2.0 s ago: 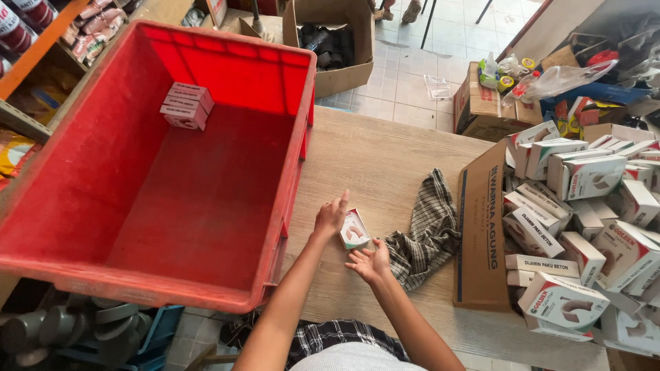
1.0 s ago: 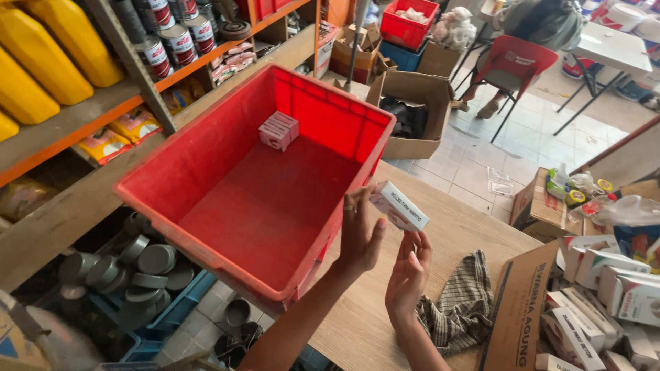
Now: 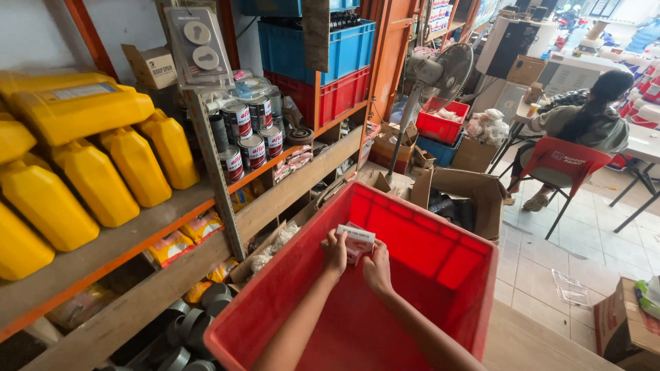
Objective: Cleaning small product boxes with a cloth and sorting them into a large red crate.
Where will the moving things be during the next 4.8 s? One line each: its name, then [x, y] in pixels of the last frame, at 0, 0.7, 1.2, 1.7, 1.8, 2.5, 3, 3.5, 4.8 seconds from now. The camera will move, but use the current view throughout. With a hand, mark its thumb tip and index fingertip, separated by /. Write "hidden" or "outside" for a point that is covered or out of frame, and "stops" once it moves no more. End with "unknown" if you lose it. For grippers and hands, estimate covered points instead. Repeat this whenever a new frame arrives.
small white product box with red and green corners: [356, 243] [345, 256] [345, 257] [344, 258] [343, 254] stops
left hand: [344, 230]/[335, 230] [344, 253]/[343, 251] [338, 247]/[331, 251] [353, 252]/[346, 256] [365, 256]/[359, 258] outside outside outside outside
right hand: [367, 259]/[372, 239] [345, 269]/[351, 259] [343, 274]/[352, 260] [340, 285]/[351, 276] [347, 304]/[352, 291] outside outside outside outside

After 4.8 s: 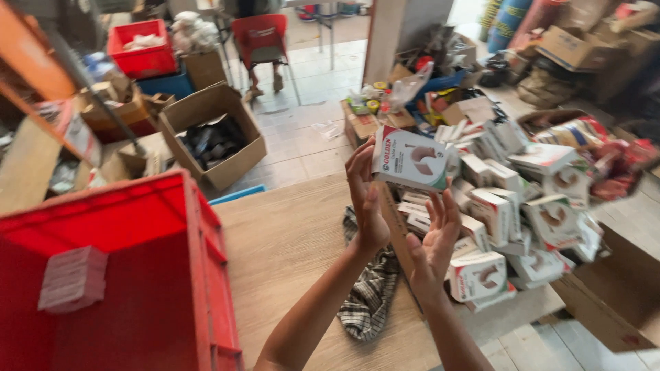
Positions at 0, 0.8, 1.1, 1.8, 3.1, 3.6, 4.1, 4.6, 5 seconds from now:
small white product box with red and green corners: [410, 159] [288, 259] [297, 290] [300, 301] [297, 299] [299, 303] stops
grey plaid cloth: [369, 289] [369, 289] [369, 289] [369, 289] [320, 255] [347, 264] [339, 275] [337, 270] [329, 263]
left hand: [372, 189]/[372, 147] [250, 265]/[267, 245] [277, 284]/[291, 274] [298, 291]/[292, 283] [302, 331]/[289, 284] [302, 332]/[289, 284] [308, 335]/[292, 289] [309, 336]/[293, 289] [304, 333]/[294, 288]
right hand: [407, 235]/[449, 192] [283, 320]/[284, 290] [305, 342]/[290, 318] [320, 341]/[305, 320] [296, 334]/[284, 307] [339, 336]/[338, 309] [302, 309]/[298, 307] [298, 328]/[297, 305] [288, 340]/[288, 308]

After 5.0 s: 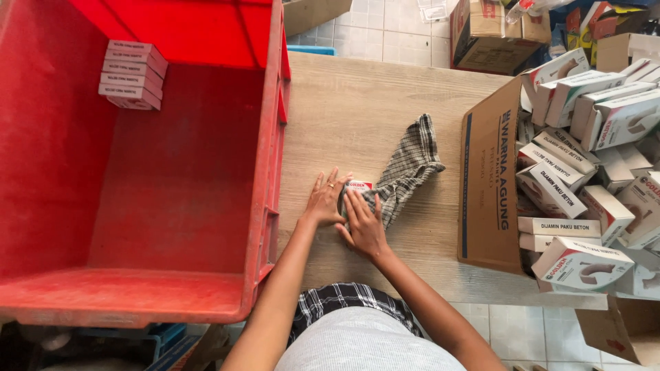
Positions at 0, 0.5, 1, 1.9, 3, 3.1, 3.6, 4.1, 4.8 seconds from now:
grey plaid cloth: [406, 172] [399, 170] [401, 174] [406, 163] [402, 160] [400, 165] [400, 160] [398, 154] [394, 156]
right hand: [334, 225]/[343, 196] [335, 235]/[345, 204] [352, 238]/[357, 209] [352, 210]/[361, 186] [356, 229]/[359, 206] [359, 237]/[360, 214] [352, 226]/[354, 199] [354, 215]/[359, 186] [366, 237]/[362, 211]

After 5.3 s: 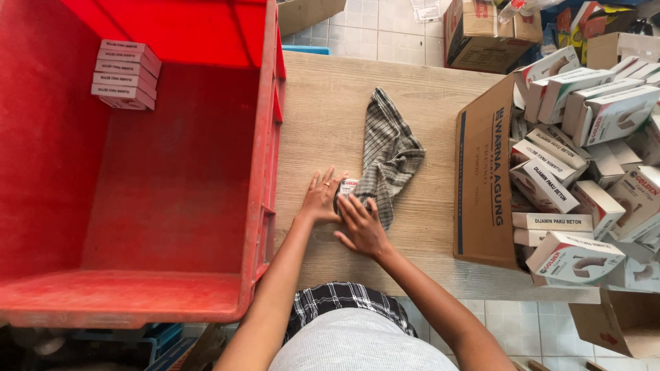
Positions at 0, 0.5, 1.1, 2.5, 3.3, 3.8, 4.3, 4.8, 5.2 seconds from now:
right hand: [334, 232]/[337, 202] [345, 241]/[347, 212] [353, 212]/[359, 186] [355, 242]/[350, 215] [356, 229]/[354, 203] [337, 214]/[341, 189] [338, 226]/[339, 201] [347, 232]/[348, 207] [351, 221]/[357, 196]

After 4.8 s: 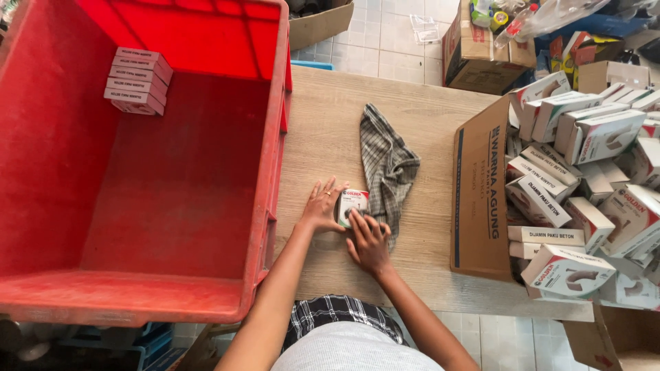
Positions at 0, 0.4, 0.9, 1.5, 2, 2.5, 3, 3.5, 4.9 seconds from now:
left hand: [343, 233]/[348, 186] [342, 234]/[348, 187] [358, 232]/[370, 189] [362, 230]/[361, 187] [356, 234]/[357, 188] [355, 231]/[354, 188] [353, 232]/[352, 188] [349, 237]/[349, 189] [345, 236]/[350, 190]
right hand: [348, 240]/[349, 216] [351, 229]/[358, 205] [358, 248]/[361, 223] [359, 242]/[358, 220] [353, 238]/[353, 214] [350, 215]/[356, 192] [347, 215]/[357, 191] [350, 237]/[353, 210] [345, 251]/[348, 222]

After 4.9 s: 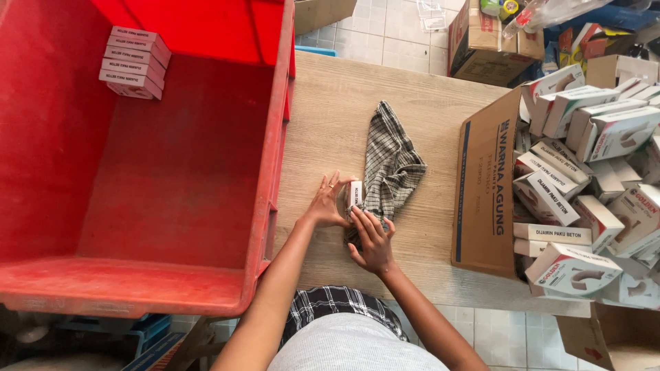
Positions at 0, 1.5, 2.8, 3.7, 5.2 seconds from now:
left hand: [348, 228]/[353, 182] [339, 221]/[338, 179] stops
right hand: [348, 244]/[351, 215] [332, 234]/[337, 207] [349, 229]/[356, 202] [355, 240]/[358, 212] [354, 240]/[354, 212]

